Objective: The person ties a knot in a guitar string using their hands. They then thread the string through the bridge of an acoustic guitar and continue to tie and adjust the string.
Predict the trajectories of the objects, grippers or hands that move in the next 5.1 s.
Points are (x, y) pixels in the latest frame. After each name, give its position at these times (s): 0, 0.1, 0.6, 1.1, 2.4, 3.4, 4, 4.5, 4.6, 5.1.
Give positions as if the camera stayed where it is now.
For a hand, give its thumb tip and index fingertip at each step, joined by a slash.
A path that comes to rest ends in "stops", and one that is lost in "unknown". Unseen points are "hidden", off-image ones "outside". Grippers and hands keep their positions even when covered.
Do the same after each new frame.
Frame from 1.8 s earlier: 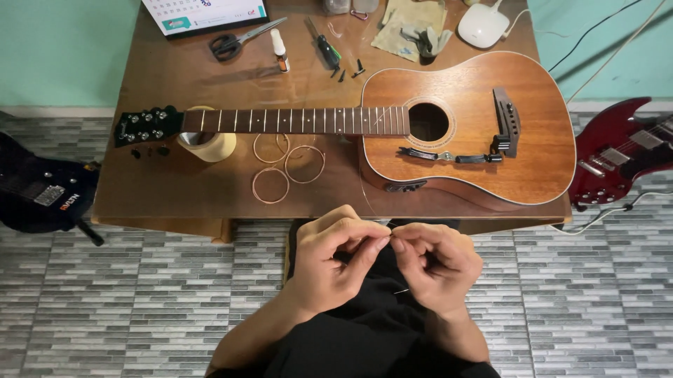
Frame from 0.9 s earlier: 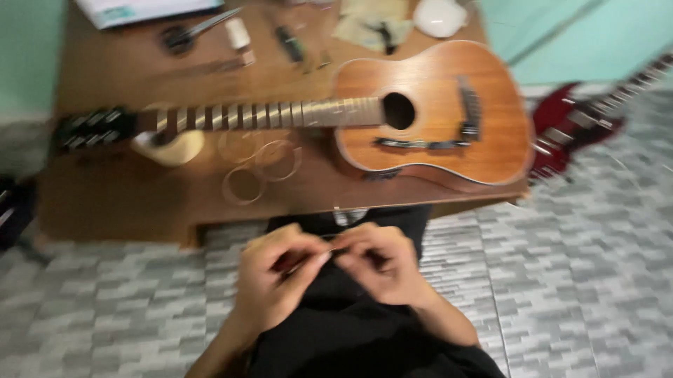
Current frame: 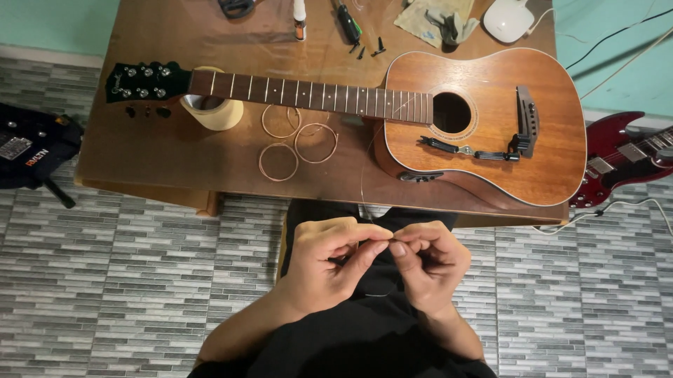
thin metal guitar string: (390, 240) (390, 241) (386, 239) (383, 235) (374, 236) (378, 261) (385, 251) (380, 255) (378, 256) (381, 264)
left hand: (383, 243)/(388, 238) (384, 244)/(388, 242) (383, 239)/(383, 243) (379, 238)/(379, 233) (368, 238)/(372, 233) (374, 265)/(360, 267) (381, 250)/(378, 255) (376, 259)/(366, 256) (373, 257)/(366, 254) (381, 265)/(373, 269)
right hand: (395, 242)/(401, 240) (396, 244)/(400, 241) (391, 246)/(392, 244) (392, 238)/(391, 233) (383, 236)/(379, 237) (379, 265)/(406, 263) (398, 257)/(393, 256) (389, 256)/(396, 260) (385, 259)/(391, 262) (385, 270)/(399, 277)

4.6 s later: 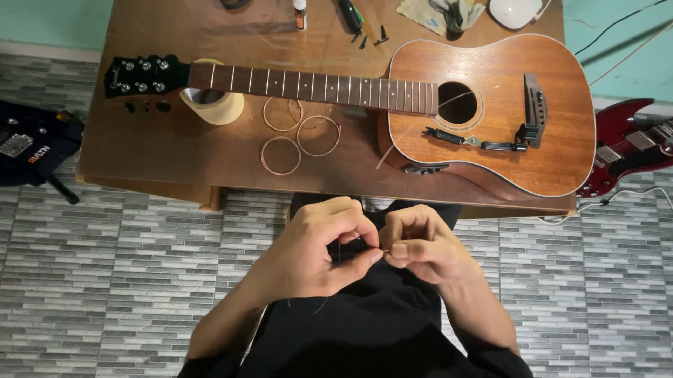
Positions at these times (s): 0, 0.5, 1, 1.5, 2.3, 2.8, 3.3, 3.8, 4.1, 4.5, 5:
thin metal guitar string: (383, 250) (386, 258) (393, 239) (394, 235) (389, 233) (398, 244) (394, 245) (398, 254) (394, 259) (406, 255) (411, 255)
left hand: (378, 252)/(371, 249) (386, 259)/(377, 264) (391, 242)/(383, 243) (382, 231)/(391, 235) (378, 234)/(385, 227) (385, 241)/(395, 242) (383, 243)/(390, 245) (393, 247)/(396, 253) (391, 254)/(394, 258) (399, 253)/(402, 250) (406, 252)/(401, 246)
right hand: (390, 253)/(396, 256) (389, 264)/(404, 270) (399, 243)/(404, 244) (393, 239)/(398, 245) (398, 239)/(400, 240) (403, 245)/(406, 245) (400, 250)/(402, 251) (404, 255)/(406, 255) (399, 261)/(404, 260) (417, 259)/(414, 258) (419, 253)/(418, 260)

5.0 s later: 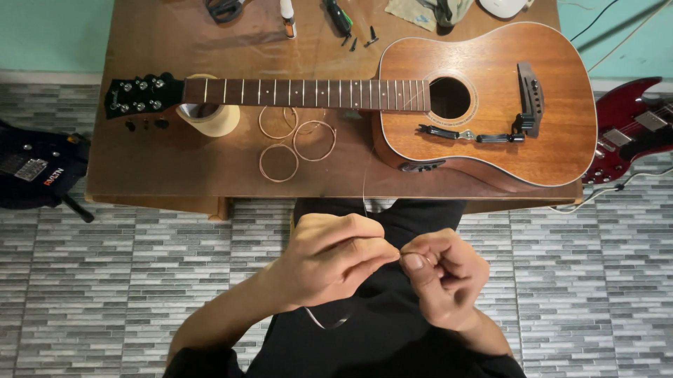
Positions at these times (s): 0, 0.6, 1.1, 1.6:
thin metal guitar string: (401, 255) (418, 259) (416, 262) (413, 264)
left hand: (395, 253)/(389, 247) (415, 264)/(409, 253) (408, 264)/(410, 262) (408, 264)/(412, 262)
right hand: (410, 253)/(410, 259) (428, 271)/(429, 265) (424, 265)/(426, 261) (425, 266)/(427, 267)

